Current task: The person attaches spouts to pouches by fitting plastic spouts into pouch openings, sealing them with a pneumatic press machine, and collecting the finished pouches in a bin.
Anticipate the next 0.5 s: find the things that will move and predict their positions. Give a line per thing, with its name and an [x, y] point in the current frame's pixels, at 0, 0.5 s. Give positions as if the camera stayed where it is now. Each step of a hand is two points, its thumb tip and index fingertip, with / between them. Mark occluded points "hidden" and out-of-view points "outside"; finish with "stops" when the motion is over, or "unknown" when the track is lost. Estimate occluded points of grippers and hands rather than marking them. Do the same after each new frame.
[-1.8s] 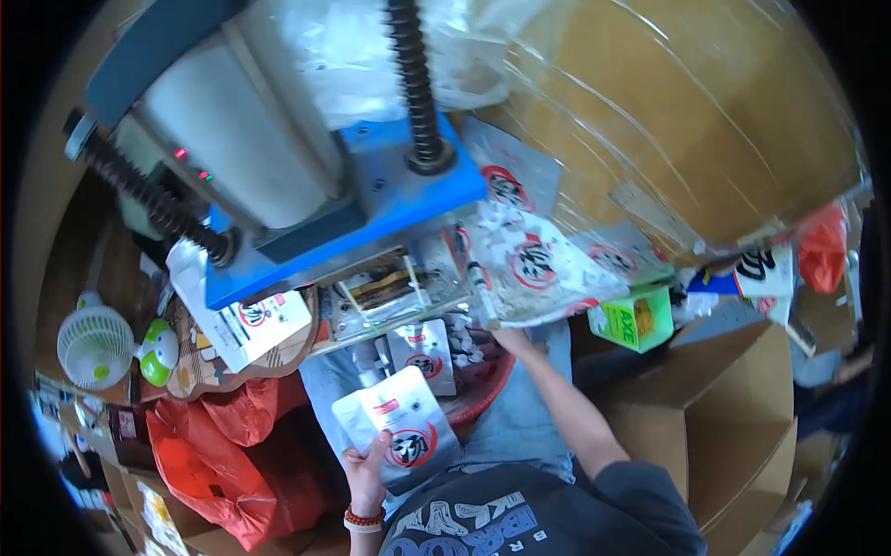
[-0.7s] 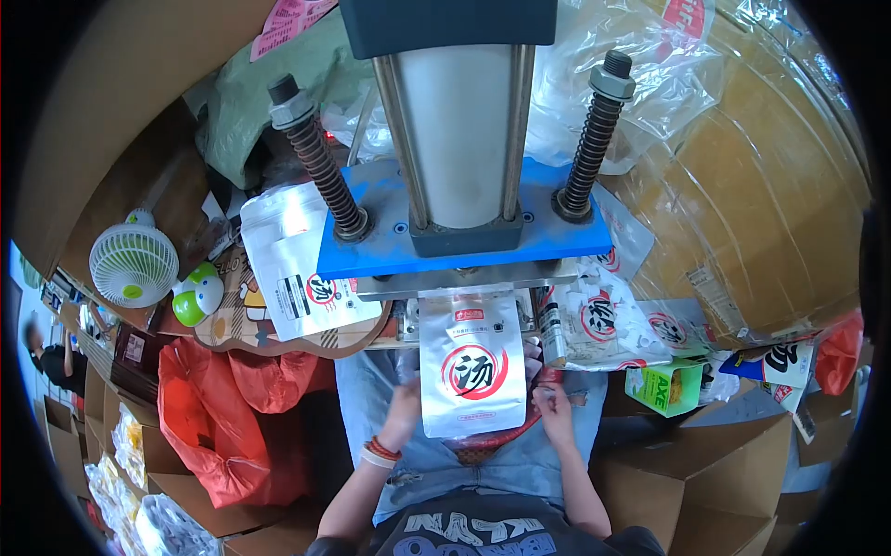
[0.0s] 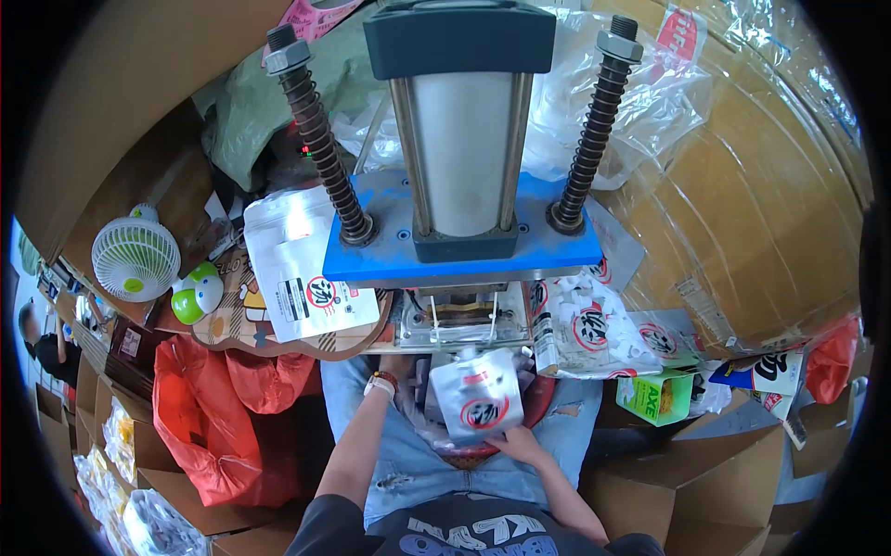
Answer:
left hand: [411, 351]/[406, 346] [394, 404]/[391, 385]
right hand: [488, 437]/[495, 422] [513, 425]/[524, 416]

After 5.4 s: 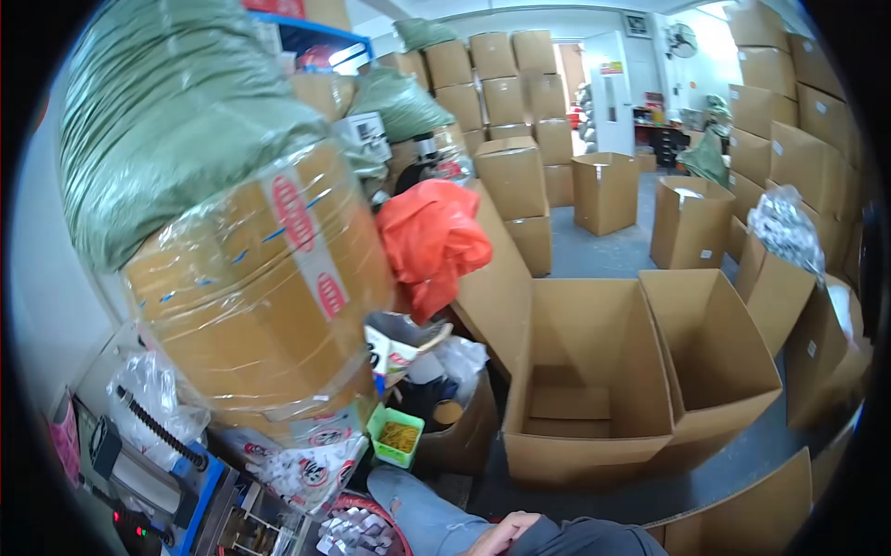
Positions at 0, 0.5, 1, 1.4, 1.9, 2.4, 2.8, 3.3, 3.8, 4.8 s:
white printed pouch: hidden hidden hidden hidden hidden outside outside outside outside [247, 552]
white plastic spout: hidden hidden hidden hidden hidden hidden [292, 539] [268, 540] hidden hidden

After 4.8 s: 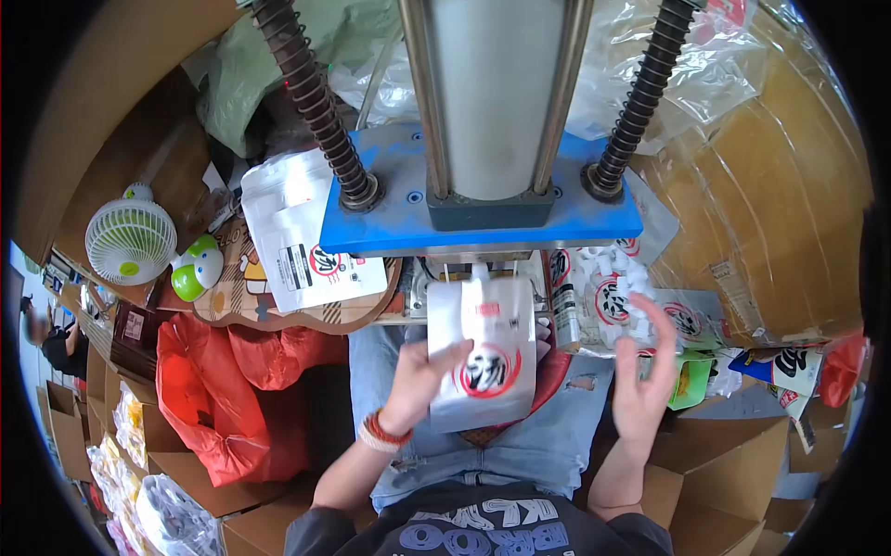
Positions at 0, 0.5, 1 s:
white printed pouch: [482, 353] [475, 330] [475, 330]
white printed pouch: [326, 260] [316, 256] [401, 372]
left hand: [469, 349]/[473, 349] [370, 319]/[332, 266] [378, 405]/[393, 385]
right hand: [610, 341]/[632, 298] [598, 351]/[597, 331] [475, 424]/[474, 402]

